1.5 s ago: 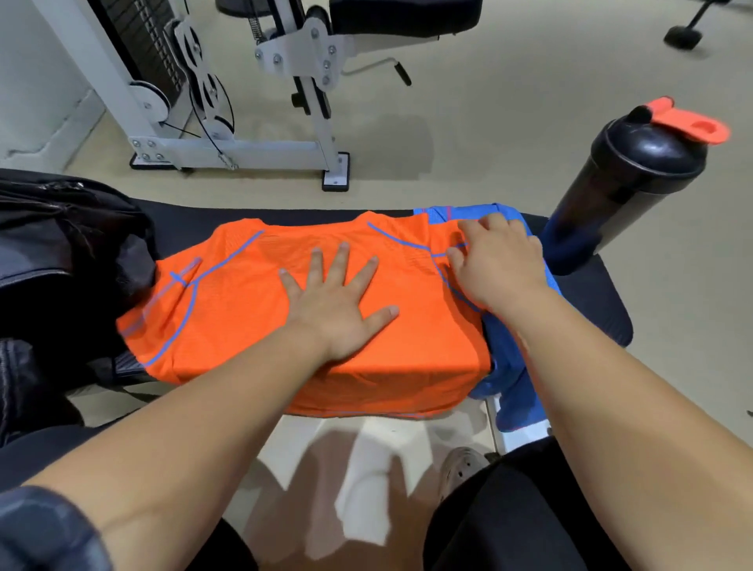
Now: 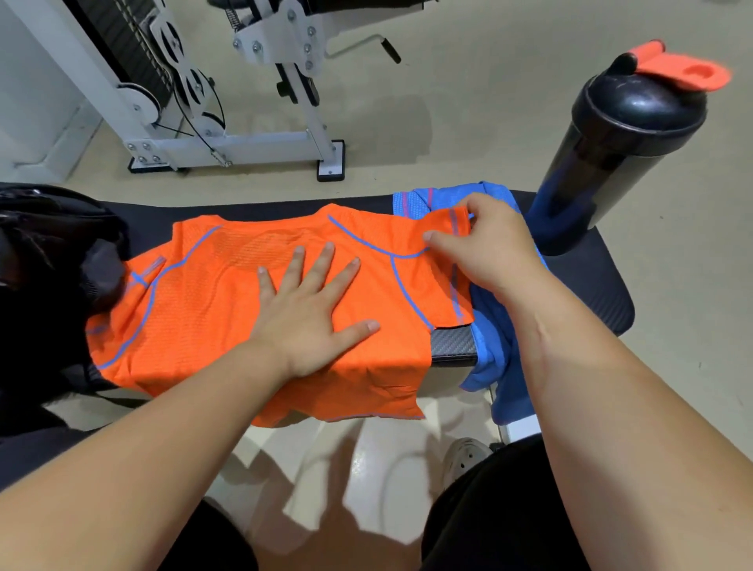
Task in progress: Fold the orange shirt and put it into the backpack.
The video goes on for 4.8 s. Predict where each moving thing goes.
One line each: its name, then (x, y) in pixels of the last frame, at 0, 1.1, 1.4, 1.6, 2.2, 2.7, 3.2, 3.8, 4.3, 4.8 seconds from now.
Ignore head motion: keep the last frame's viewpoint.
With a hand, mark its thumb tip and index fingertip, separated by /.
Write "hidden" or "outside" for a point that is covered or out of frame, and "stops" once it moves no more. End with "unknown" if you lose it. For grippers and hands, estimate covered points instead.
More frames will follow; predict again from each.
orange shirt with blue seams: (294, 308) (281, 313) (280, 314) (296, 311) (282, 311) (295, 312) (313, 316) (314, 321) (340, 318) (331, 315)
left hand: (374, 321)/(354, 257) (361, 327)/(327, 251) (359, 326)/(322, 248) (364, 320)/(339, 241) (336, 326)/(314, 259) (314, 306)/(300, 254) (161, 284)/(141, 282) (160, 260)/(147, 273) (255, 272)/(251, 264) (232, 248)/(217, 219)
right hand: (430, 230)/(449, 229) (343, 271)/(351, 239) (342, 302)/(356, 250) (361, 296)/(389, 241) (328, 314)/(347, 254) (304, 290)/(319, 236) (300, 305)/(311, 252) (312, 305)/(325, 251) (310, 307)/(324, 251) (443, 218)/(438, 204)

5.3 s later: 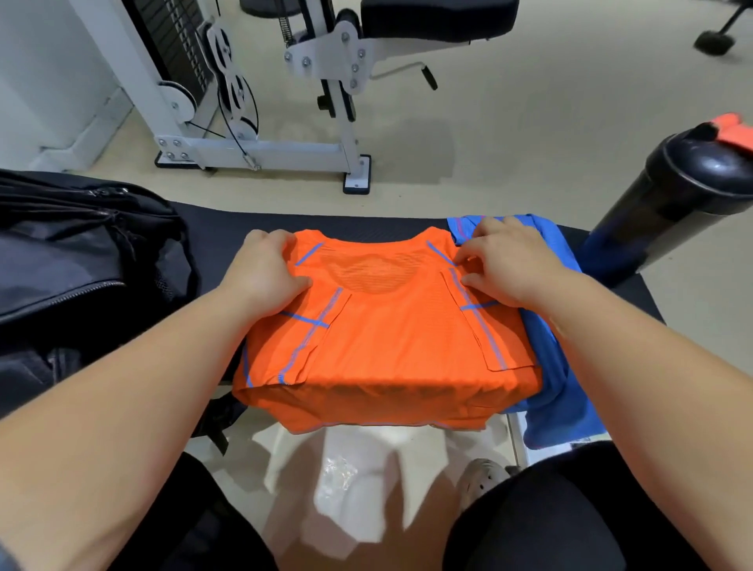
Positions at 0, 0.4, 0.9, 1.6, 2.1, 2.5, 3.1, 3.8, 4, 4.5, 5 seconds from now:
orange shirt with blue seams: (388, 330) (382, 331) (382, 329) (383, 329) (383, 304) (383, 291) (383, 340) (384, 330) (383, 321) (380, 287) (376, 323)
left hand: (311, 281)/(292, 236) (310, 281)/(290, 235) (309, 282)/(283, 228) (281, 280)/(279, 269) (287, 220)/(281, 216) (279, 172)/(277, 177) (285, 325)/(286, 315) (290, 256)/(291, 253) (288, 242)/(287, 241) (281, 164)/(283, 159) (259, 309)/(259, 303)
right hand: (461, 272)/(455, 261) (439, 272)/(439, 258) (436, 250)/(448, 248) (453, 275)/(463, 263) (466, 213)/(472, 208) (493, 175)/(499, 175) (461, 322)/(482, 311) (477, 260)/(474, 261) (474, 245)/(475, 242) (484, 170)/(481, 161) (483, 316)/(479, 305)

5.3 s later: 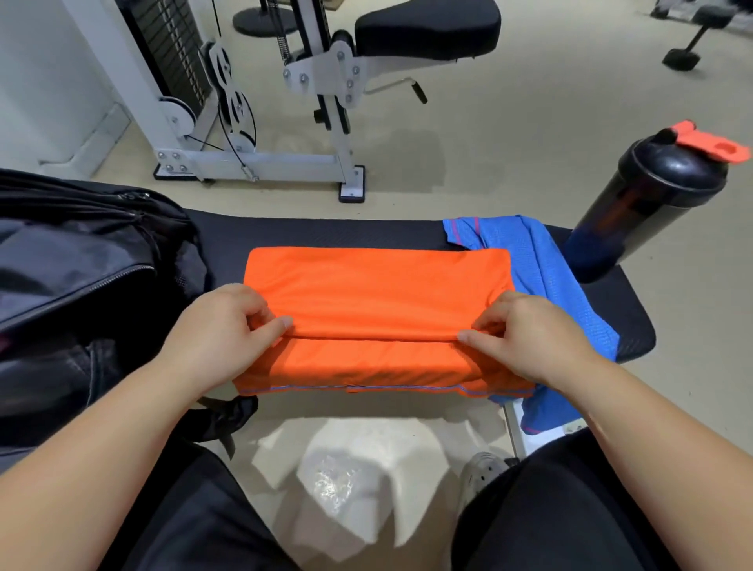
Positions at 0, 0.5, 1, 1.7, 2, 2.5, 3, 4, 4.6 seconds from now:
orange shirt with blue seams: (381, 320) (381, 319) (381, 272) (386, 299) (385, 299) (384, 299) (389, 299) (383, 299) (378, 301)
left hand: (285, 323)/(267, 331) (288, 266)/(284, 239) (276, 199)/(275, 199) (268, 340)/(273, 332) (320, 288)/(312, 275) (341, 309)/(315, 262) (310, 266)/(304, 232) (284, 324)/(268, 322) (285, 310)/(267, 265)
right hand: (460, 332)/(477, 335) (463, 270)/(463, 248) (469, 194)/(471, 192) (505, 324)/(491, 323) (421, 288)/(428, 272) (440, 288)/(463, 247) (467, 256)/(464, 237) (488, 317)/(491, 311) (352, 325)/(364, 276)

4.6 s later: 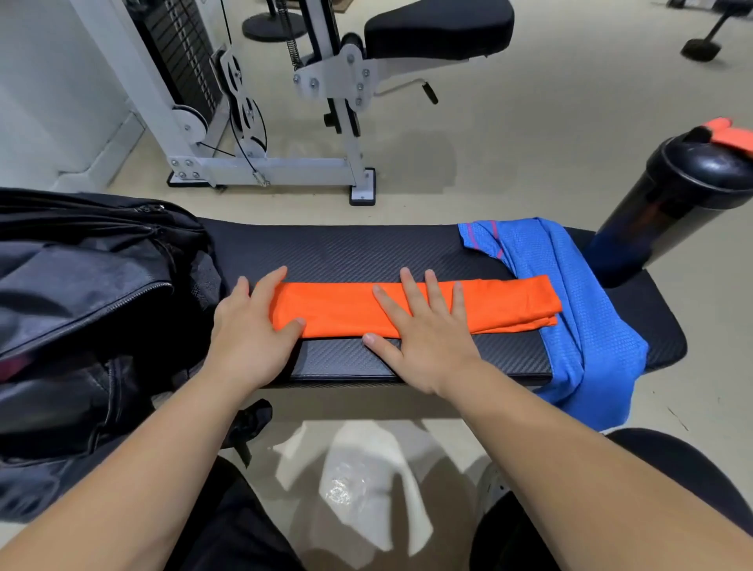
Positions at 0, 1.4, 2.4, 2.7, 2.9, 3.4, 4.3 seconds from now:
orange shirt with blue seams: (394, 308) (372, 298) (434, 293) (433, 296) (431, 300) (432, 298) (423, 299)
left hand: (299, 319)/(281, 274) (321, 258)/(319, 222) (454, 305)/(459, 278) (485, 322)/(467, 272) (480, 342)/(470, 281) (406, 297)/(383, 276) (387, 311)/(392, 281)
right hand: (368, 335)/(379, 284) (343, 282)/(363, 251) (473, 354)/(483, 276) (477, 347)/(497, 279) (481, 344)/(486, 256) (473, 323)/(470, 252) (426, 344)/(435, 278)

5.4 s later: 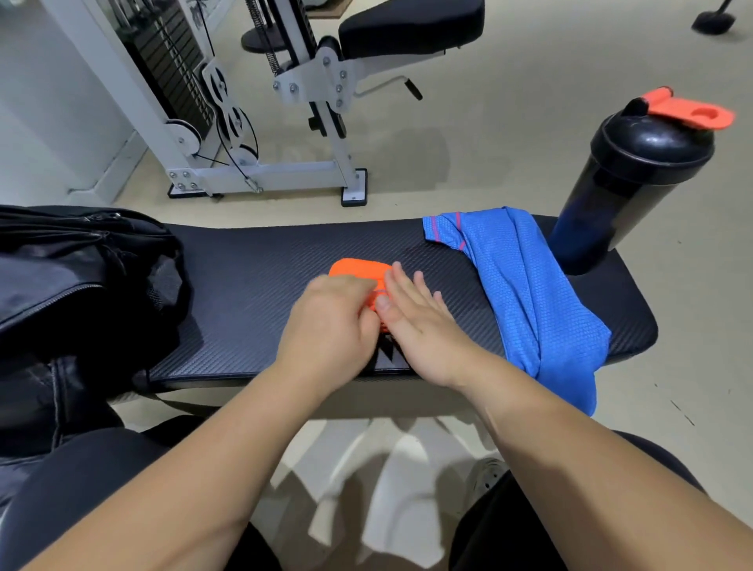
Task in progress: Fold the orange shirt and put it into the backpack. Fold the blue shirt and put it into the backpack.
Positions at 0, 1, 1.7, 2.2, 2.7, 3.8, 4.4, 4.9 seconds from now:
orange shirt with blue seams: (365, 292) (343, 308) (136, 371) outside (45, 260) (65, 261) (38, 278) (38, 278)
black backpack: (77, 318) (77, 318) (77, 318) (116, 256) (137, 274) (129, 279) (96, 285) (96, 285)
left hand: (366, 304)/(374, 297) (347, 315)/(352, 281) (116, 384)/(113, 338) outside (16, 267)/(23, 230) (71, 280)/(74, 229) (109, 290)/(142, 294) (416, 326)/(410, 295)
right hand: (379, 297)/(388, 268) (347, 350)/(358, 286) outside outside (8, 152)/outside (26, 175)/outside (136, 236)/(61, 184) (463, 318)/(477, 272)

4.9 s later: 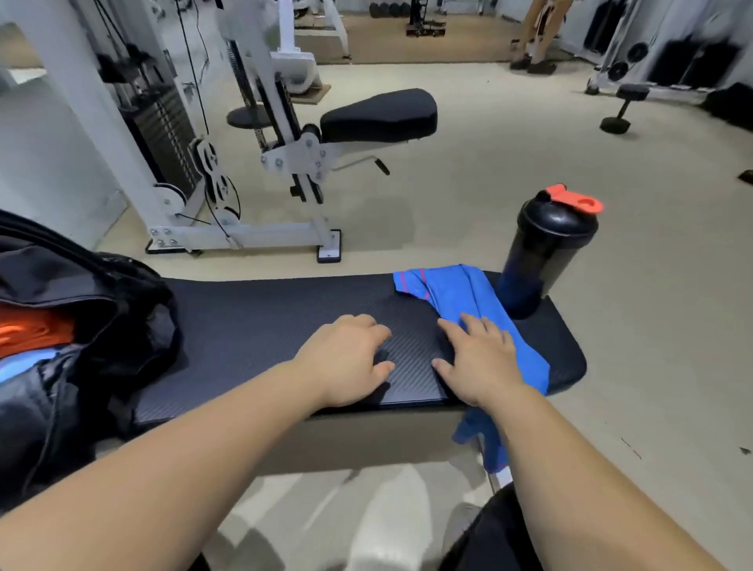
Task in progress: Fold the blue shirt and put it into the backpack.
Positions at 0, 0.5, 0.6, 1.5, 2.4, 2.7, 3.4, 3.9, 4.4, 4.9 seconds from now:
blue shirt with pink seams: (482, 324) (481, 341) (475, 344) (389, 369) (356, 368) (331, 366) (325, 361) (331, 364) (314, 369) (322, 373)
left hand: (392, 362)/(386, 337) (465, 380)/(470, 345) (455, 380)/(456, 348) (373, 379)/(356, 339) (360, 367)/(342, 326) (308, 361)/(294, 327) (378, 365)/(358, 321) (385, 383)/(361, 325) (386, 375)/(375, 327) (426, 406)/(407, 342)
right hand: (431, 357)/(441, 318) (467, 350)/(479, 335) (459, 347)/(469, 339) (398, 363)/(407, 328) (391, 369)/(402, 334) (413, 344)/(436, 329) (411, 343)/(433, 311) (414, 389)/(422, 328) (406, 369)/(421, 346) (446, 342)/(474, 344)

